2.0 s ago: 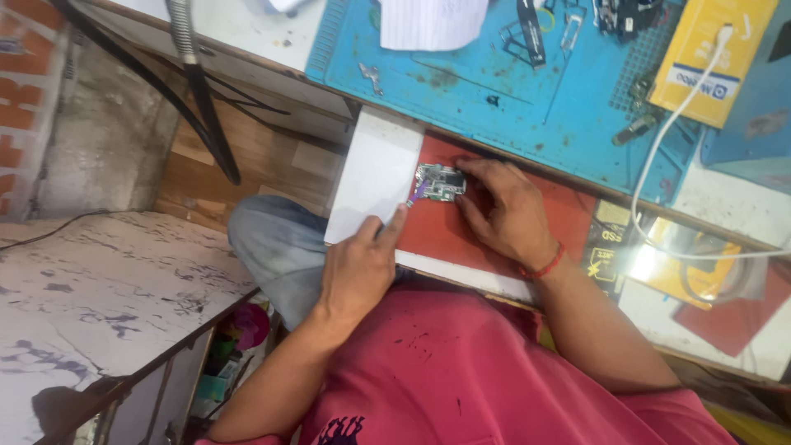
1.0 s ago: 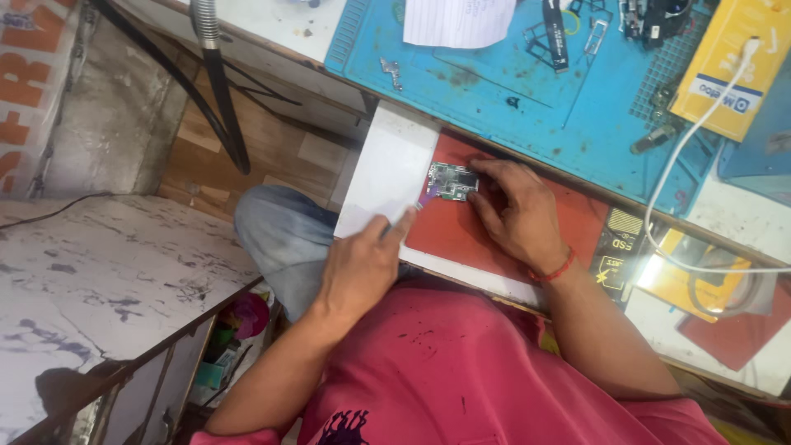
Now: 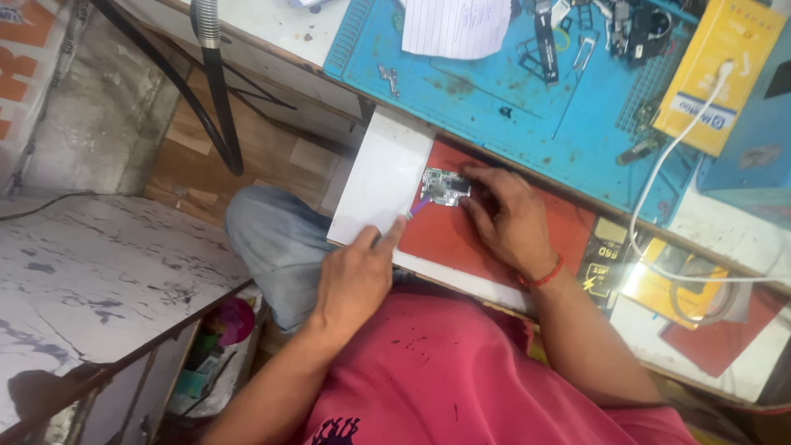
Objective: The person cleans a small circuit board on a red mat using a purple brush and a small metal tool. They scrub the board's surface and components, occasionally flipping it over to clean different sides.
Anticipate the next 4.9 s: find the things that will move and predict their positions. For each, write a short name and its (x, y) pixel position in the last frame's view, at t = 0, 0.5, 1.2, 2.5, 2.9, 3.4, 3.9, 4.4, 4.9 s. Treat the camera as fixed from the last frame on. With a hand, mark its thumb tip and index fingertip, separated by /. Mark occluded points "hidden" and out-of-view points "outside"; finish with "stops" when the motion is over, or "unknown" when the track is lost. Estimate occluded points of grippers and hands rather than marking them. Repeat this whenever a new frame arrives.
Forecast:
left hand: (384, 247)/(402, 212) (386, 253)/(406, 217) (388, 248)/(413, 212) (388, 263)/(407, 225) (380, 258)/(403, 219) (386, 258)/(407, 218) (382, 254)/(405, 219) (382, 254)/(406, 221) (377, 249)/(398, 216)
right hand: (466, 199)/(467, 168) (467, 198)/(467, 167) (464, 199)/(467, 169) (444, 212)/(465, 175) (447, 215)/(460, 180) stops

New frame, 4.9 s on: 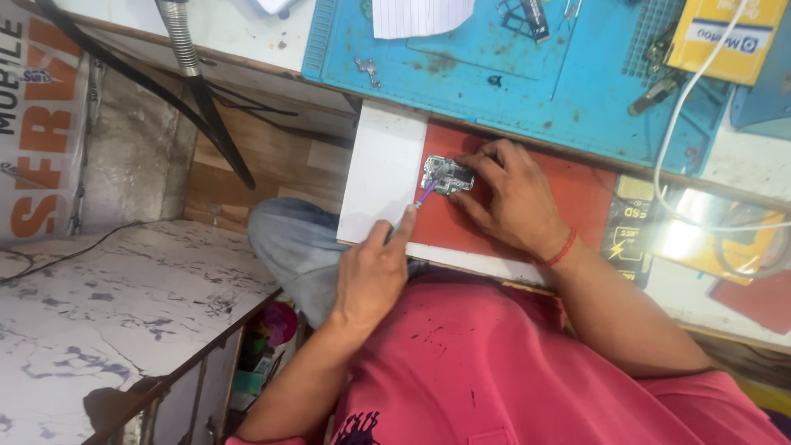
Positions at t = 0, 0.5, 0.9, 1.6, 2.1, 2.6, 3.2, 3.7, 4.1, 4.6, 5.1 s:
purple brush: (417, 205) (420, 217) (414, 195) (464, 197) (496, 181) (472, 174) (468, 178) (480, 161) (464, 172) (464, 158) (441, 172)
left hand: (393, 238)/(409, 202) (405, 245)/(418, 212) (400, 241)/(416, 203) (444, 231)/(466, 220) (449, 204)/(433, 153) (458, 210)/(433, 176) (447, 209)/(433, 175) (449, 193)/(427, 160) (450, 188)/(425, 157) stops
right hand: (457, 196)/(464, 158) (466, 205)/(467, 166) (467, 198)/(468, 163) (457, 227)/(441, 200) (516, 205)/(500, 159) (507, 212)/(479, 166) (494, 214)/(473, 173) (500, 199)/(481, 160) (494, 199)/(469, 156) (496, 194)/(465, 148) (492, 193)/(451, 160)

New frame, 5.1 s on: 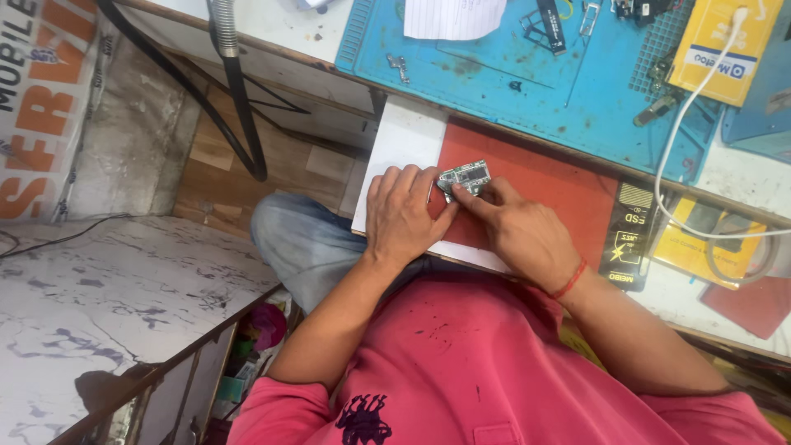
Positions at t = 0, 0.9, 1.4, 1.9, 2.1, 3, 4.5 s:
small circuit board: (463, 179) (465, 187) (463, 197) (463, 193) stops
purple brush: (452, 185) (455, 186) (469, 200) (465, 196) (469, 188) (482, 186) (482, 181)
left hand: (458, 201)/(435, 171) (450, 221)/(436, 179) (451, 228)/(438, 193) (453, 219)/(434, 185) (453, 220)/(435, 186) (456, 210)/(434, 177) (456, 215)/(434, 183)
right hand: (497, 206)/(462, 176) (497, 226)/(462, 186) (495, 237)/(471, 202) (497, 231)/(469, 194) (498, 236)/(468, 194) (503, 225)/(485, 180) (506, 222)/(484, 182)

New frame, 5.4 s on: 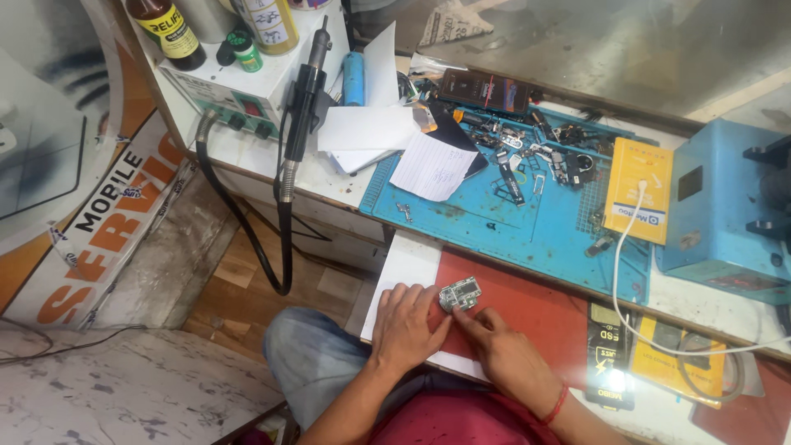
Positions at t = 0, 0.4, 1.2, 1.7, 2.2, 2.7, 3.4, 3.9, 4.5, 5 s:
purple brush: (452, 308) (466, 283) (459, 288) (463, 294) (459, 297) (458, 300) (470, 295) (455, 303) (461, 299) (460, 297)
right hand: (483, 336)/(461, 301) (487, 322)/(469, 287) (490, 323)/(467, 284) (490, 324)/(469, 289) (488, 328)/(468, 292) (491, 329)/(468, 289) (490, 334)/(469, 295) (484, 333)/(460, 297) (489, 329)/(464, 294) (487, 329)/(466, 292)

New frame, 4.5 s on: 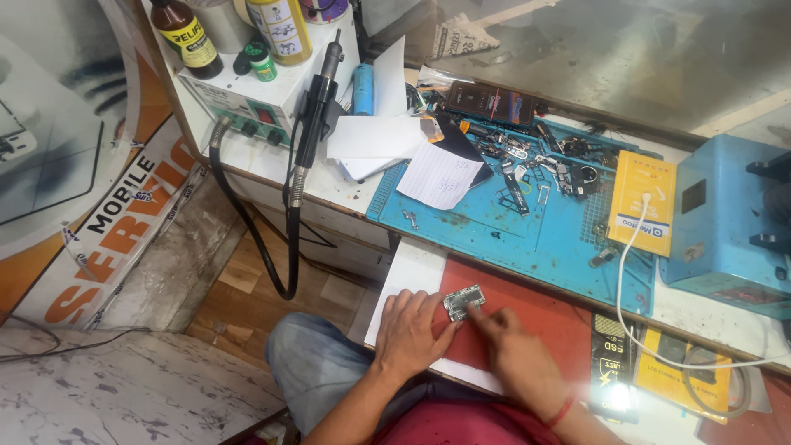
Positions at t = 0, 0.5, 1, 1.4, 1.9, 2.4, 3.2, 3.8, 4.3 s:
purple brush: (467, 308) (467, 306) (478, 286) (478, 295) (472, 300) (464, 296) (465, 296) (462, 290) (480, 285)
right hand: (494, 339)/(471, 303) (492, 339)/(473, 301) (499, 325)/(483, 288) (499, 333)/(482, 296) (496, 331)/(478, 296) (488, 327)/(465, 295) (498, 338)/(471, 301) (487, 332)/(462, 295) (501, 334)/(480, 294)

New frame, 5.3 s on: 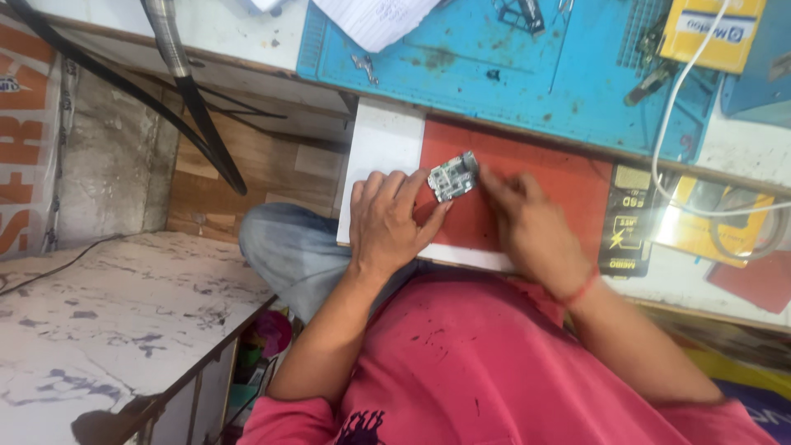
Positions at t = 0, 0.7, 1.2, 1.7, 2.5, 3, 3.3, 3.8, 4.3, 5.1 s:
small circuit board: (454, 177) (455, 175) (453, 175) (455, 174) (454, 177) (457, 172) (456, 178) (456, 186) (454, 193) (454, 182)
purple brush: (477, 168) (482, 168) (460, 191) (466, 189) (463, 168) (472, 158) (460, 177) (475, 164) (459, 196) (470, 179)
right hand: (501, 202)/(479, 163) (495, 203)/(484, 170) (497, 222)/(470, 184) (500, 229)/(469, 186) (492, 208)/(465, 168) (500, 202)/(480, 163) (495, 213)/(470, 179) (507, 211)/(480, 164) (493, 226)/(461, 185) (501, 216)/(472, 178)

